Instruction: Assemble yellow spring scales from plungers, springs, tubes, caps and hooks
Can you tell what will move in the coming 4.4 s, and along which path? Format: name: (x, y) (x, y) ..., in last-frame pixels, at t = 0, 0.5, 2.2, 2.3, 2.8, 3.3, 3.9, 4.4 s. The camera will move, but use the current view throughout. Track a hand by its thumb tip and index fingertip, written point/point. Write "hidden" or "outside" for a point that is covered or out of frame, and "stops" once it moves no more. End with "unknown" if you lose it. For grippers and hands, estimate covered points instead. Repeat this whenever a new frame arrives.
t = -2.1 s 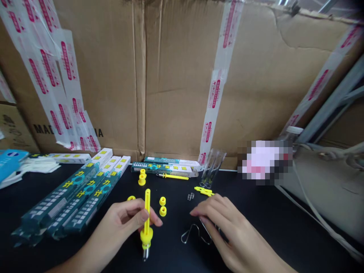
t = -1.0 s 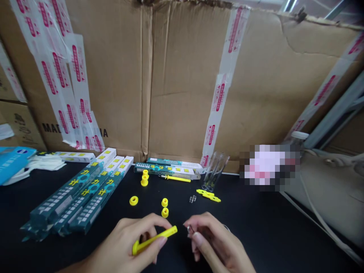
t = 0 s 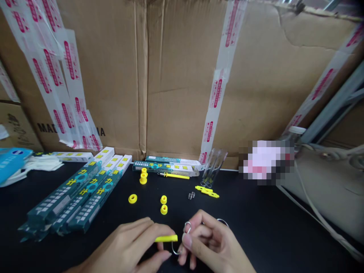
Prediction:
yellow plunger rod with spring: (161, 239) (160, 240) (152, 252) (165, 245) (162, 249) (164, 252) (169, 248) (152, 264)
metal S-shaped hook: (181, 241) (182, 243) (181, 238) (180, 236) (176, 237) (173, 240) (179, 233) (179, 228)
left hand: (170, 248)/(174, 243) (168, 242)/(174, 245) (163, 247)/(176, 230) (165, 250)/(174, 233) (168, 255)/(172, 232) (167, 260)/(174, 219) (177, 251)/(179, 219) (177, 232)/(174, 234)
right hand: (181, 234)/(187, 237) (182, 234)/(188, 239) (182, 241)/(185, 248) (182, 238)/(183, 245) (188, 240)/(176, 240) (185, 245)/(186, 264) (189, 242)/(191, 264) (188, 236)/(191, 261)

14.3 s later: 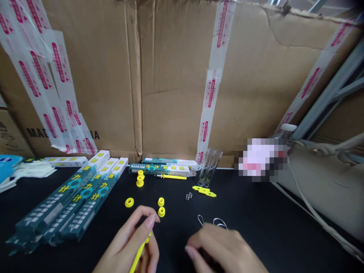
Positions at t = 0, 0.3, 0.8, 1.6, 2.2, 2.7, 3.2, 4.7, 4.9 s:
yellow plunger rod with spring: (143, 246) (144, 246) (142, 265) (145, 267) (156, 254) (163, 245) hidden (155, 261) (155, 258)
flat yellow threaded adjuster: (208, 193) (208, 193) (207, 194) (204, 199) (188, 241) (190, 237) (190, 240) hidden (187, 247)
left hand: (154, 210)/(158, 227) (155, 211)/(158, 232) (161, 220)/(160, 229) (171, 225)/(165, 229) unknown
right hand: (194, 235)/(191, 245) (206, 211)/(200, 213) (209, 198)/(207, 196) (206, 200)/(206, 203) (186, 245)/(188, 239) (189, 235)/(190, 233) (189, 239)/(191, 234) unknown

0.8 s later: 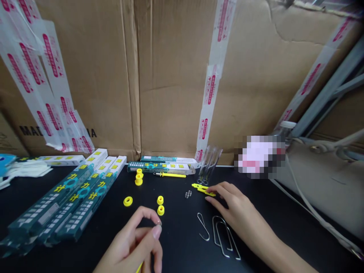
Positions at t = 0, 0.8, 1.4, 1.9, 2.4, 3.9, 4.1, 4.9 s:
yellow plunger rod with spring: (140, 266) (144, 267) (155, 254) (163, 244) hidden (155, 260) (154, 257) (156, 254)
flat yellow threaded adjuster: (206, 192) (204, 197) (188, 241) (190, 237) (191, 239) hidden (187, 247) (189, 242)
left hand: (161, 220)/(159, 229) (170, 225)/(164, 228) unknown
right hand: (209, 196)/(207, 194) (206, 198)/(206, 201) (186, 245)/(188, 238) (189, 234)/(190, 232) (189, 238)/(190, 233) unknown

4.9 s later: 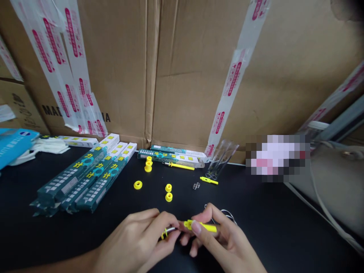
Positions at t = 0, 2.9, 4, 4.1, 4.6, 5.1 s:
yellow plunger rod with spring: (164, 234) (163, 230) (157, 229) (160, 224) (140, 242) (134, 250)
flat yellow threaded adjuster: (200, 227) (182, 232) (181, 227) (179, 226) (185, 224) (191, 216)
left hand: (170, 230)/(178, 233) (165, 227)/(172, 233) (172, 224)/(155, 226) (178, 224)/(157, 220) (183, 210)/(158, 211) (183, 225)/(181, 215)
right hand: (190, 220)/(193, 229) (172, 234)/(192, 248) (180, 229)/(192, 247) (179, 235)/(192, 253) (196, 235)/(185, 238) (191, 217)/(189, 213)

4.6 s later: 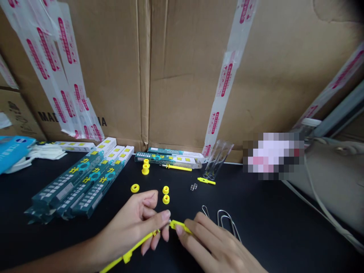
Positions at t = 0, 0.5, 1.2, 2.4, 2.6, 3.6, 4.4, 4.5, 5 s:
yellow plunger rod with spring: (135, 247) (130, 255) (163, 227) (145, 254) (146, 253) (148, 258) (148, 255) stops
flat yellow threaded adjuster: (181, 227) (188, 218) (190, 217) (179, 217) (179, 218) (181, 231) (181, 228) (181, 223) (181, 224)
small metal spring: (195, 187) (195, 187) (195, 187) (203, 186) (198, 202) (188, 228) (188, 224) (185, 220) (185, 221)
left hand: (179, 212)/(154, 214) (180, 227)/(178, 218) (184, 229)/(181, 232) (179, 221)/(178, 236) (179, 224)/(178, 238) (179, 235)/(179, 250) (182, 228)/(177, 248) stops
right hand: (192, 238)/(182, 241) (188, 220)/(186, 215) (192, 216)/(197, 211) (204, 188)/(201, 185) (199, 201)/(197, 200) (184, 230)/(178, 226) (194, 215)/(189, 204) (223, 188)/(216, 187) (213, 172)/(214, 167)

